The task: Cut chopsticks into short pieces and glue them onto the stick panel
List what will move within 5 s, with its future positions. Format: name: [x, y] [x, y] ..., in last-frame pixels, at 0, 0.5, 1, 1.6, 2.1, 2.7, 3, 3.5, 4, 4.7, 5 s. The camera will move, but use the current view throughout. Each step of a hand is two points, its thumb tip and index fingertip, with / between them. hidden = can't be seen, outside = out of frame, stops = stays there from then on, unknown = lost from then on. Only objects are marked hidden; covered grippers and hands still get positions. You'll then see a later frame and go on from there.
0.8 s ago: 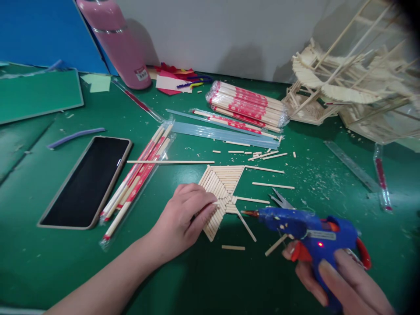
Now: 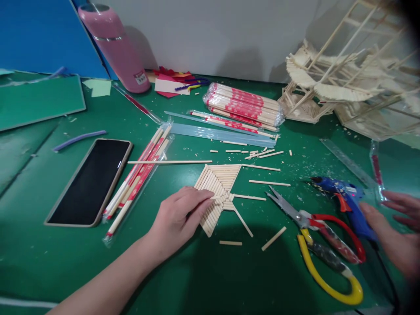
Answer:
tiny wooden chopstick piece: [215, 198] [231, 212] [243, 208] [230, 213] stops
left hand: [210, 203]/[217, 200] [224, 218]/[231, 217] [220, 198]/[227, 194] [218, 204]/[225, 205] [216, 204]/[225, 206] [217, 204]/[224, 207] [217, 204]/[224, 206] [216, 204]/[225, 206] [223, 213]/[225, 209] [222, 208]/[222, 214] [222, 208]/[222, 214]

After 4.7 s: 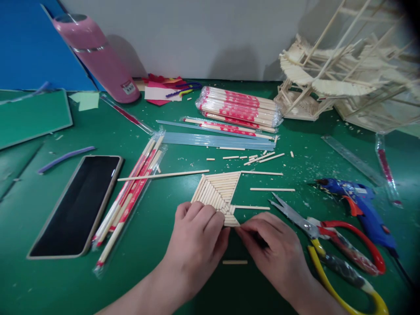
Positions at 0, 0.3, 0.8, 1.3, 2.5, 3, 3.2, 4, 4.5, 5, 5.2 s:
left hand: [223, 224]/[224, 230] [223, 224]/[224, 230] [223, 225]/[226, 228] [227, 228]/[227, 231] [226, 231]/[230, 230] [220, 240]/[226, 227] [220, 239]/[226, 228] [221, 229]/[226, 227] [223, 233]/[225, 233] [220, 238]/[228, 228] [222, 237]/[228, 227]
right hand: [244, 229]/[242, 233] [243, 231]/[242, 234] [242, 230]/[241, 233] [242, 230]/[241, 234] [243, 231]/[241, 235] [250, 236]/[246, 236] [252, 236]/[243, 234] [246, 232]/[239, 235] [245, 231]/[238, 231] stops

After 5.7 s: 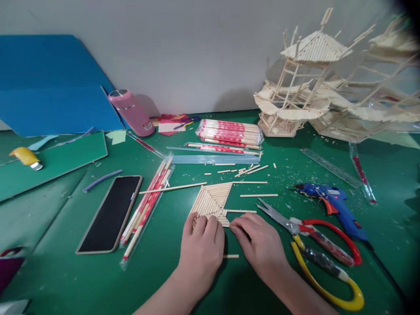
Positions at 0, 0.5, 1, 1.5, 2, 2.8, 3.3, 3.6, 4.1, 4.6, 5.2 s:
left hand: [218, 229]/[220, 232] [220, 233]/[222, 231] [222, 233]/[224, 232] [222, 235]/[224, 232] [223, 235]/[224, 232] [217, 226]/[219, 227] [216, 227]/[219, 231] [217, 230]/[219, 233] [216, 229]/[218, 223] [217, 228]/[219, 233] [214, 235]/[218, 224]
right hand: [235, 227]/[231, 231] [235, 225]/[231, 230] [235, 225]/[231, 231] [235, 224]/[231, 229] [236, 224]/[231, 229] [235, 227]/[232, 232] [234, 227]/[231, 232] [234, 228]/[230, 232] [235, 228]/[231, 230] [233, 228]/[231, 234] [253, 234]/[246, 227]

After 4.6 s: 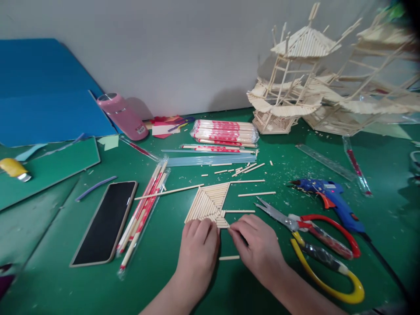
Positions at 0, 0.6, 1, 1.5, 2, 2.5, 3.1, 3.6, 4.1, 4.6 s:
short wooden chopstick piece: [229, 257] [229, 257] [229, 257] [229, 257] [229, 257] [229, 257] [235, 270] [235, 244] [228, 232] [226, 231]
left hand: [216, 230]/[218, 235] [213, 238]/[217, 226] [221, 270]/[229, 258] [220, 265]/[223, 273] [231, 272]/[232, 280] [204, 250]/[210, 254] [196, 217]/[193, 205] [203, 224]/[206, 216] [216, 241]/[221, 227] [216, 234]/[220, 230]
right hand: [232, 229]/[230, 235] [253, 234]/[245, 228] [265, 246]/[259, 236] [261, 252]/[254, 241] [289, 239]/[282, 229] [279, 253]/[278, 254] [241, 268]/[238, 271] [241, 248]/[237, 252] [236, 234]/[229, 232] [233, 233]/[226, 227]

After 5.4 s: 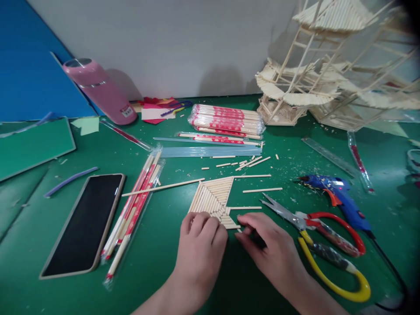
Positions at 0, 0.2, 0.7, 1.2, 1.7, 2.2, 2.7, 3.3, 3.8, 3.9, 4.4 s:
left hand: [221, 231]/[225, 235] [222, 231]/[225, 234] [218, 233]/[219, 230] [218, 227]/[220, 230] [219, 226]/[223, 231] [218, 226]/[225, 231] [219, 227]/[227, 230] [219, 226]/[227, 230] [219, 228]/[223, 226] [219, 229]/[222, 226] [219, 229]/[221, 231]
right hand: [243, 233]/[237, 221] [246, 233]/[238, 226] [243, 230]/[237, 232] [242, 229]/[237, 231] [242, 231]/[236, 230] [244, 233]/[237, 226] [246, 232]/[238, 229] stops

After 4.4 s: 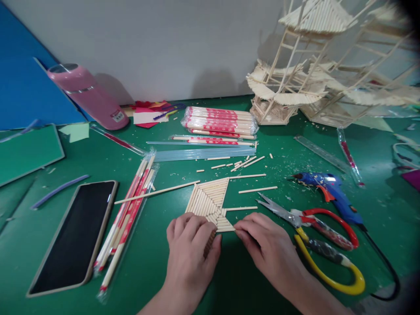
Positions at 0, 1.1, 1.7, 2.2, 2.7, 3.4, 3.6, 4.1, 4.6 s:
short wooden chopstick piece: [226, 229] [232, 244] [227, 268] [229, 265] stops
longer wooden chopstick piece: hidden hidden [313, 286] [313, 286] [302, 273] [288, 250] [283, 272] [246, 281] [229, 243]
left hand: [216, 232]/[218, 234] [214, 236]/[218, 234] [178, 204]/[183, 196] [168, 191]/[172, 197] [169, 189]/[173, 196] [196, 203]/[196, 195] [243, 239]/[243, 236] [230, 256]/[228, 282] [210, 235]/[217, 231]
right hand: [242, 231]/[234, 233] [246, 244]/[240, 250] [244, 264]/[237, 271] [293, 244]/[285, 230] [299, 255]/[282, 247] [284, 246]/[277, 249] [275, 263]/[268, 262] [251, 265]/[242, 269] [241, 238]/[236, 240]

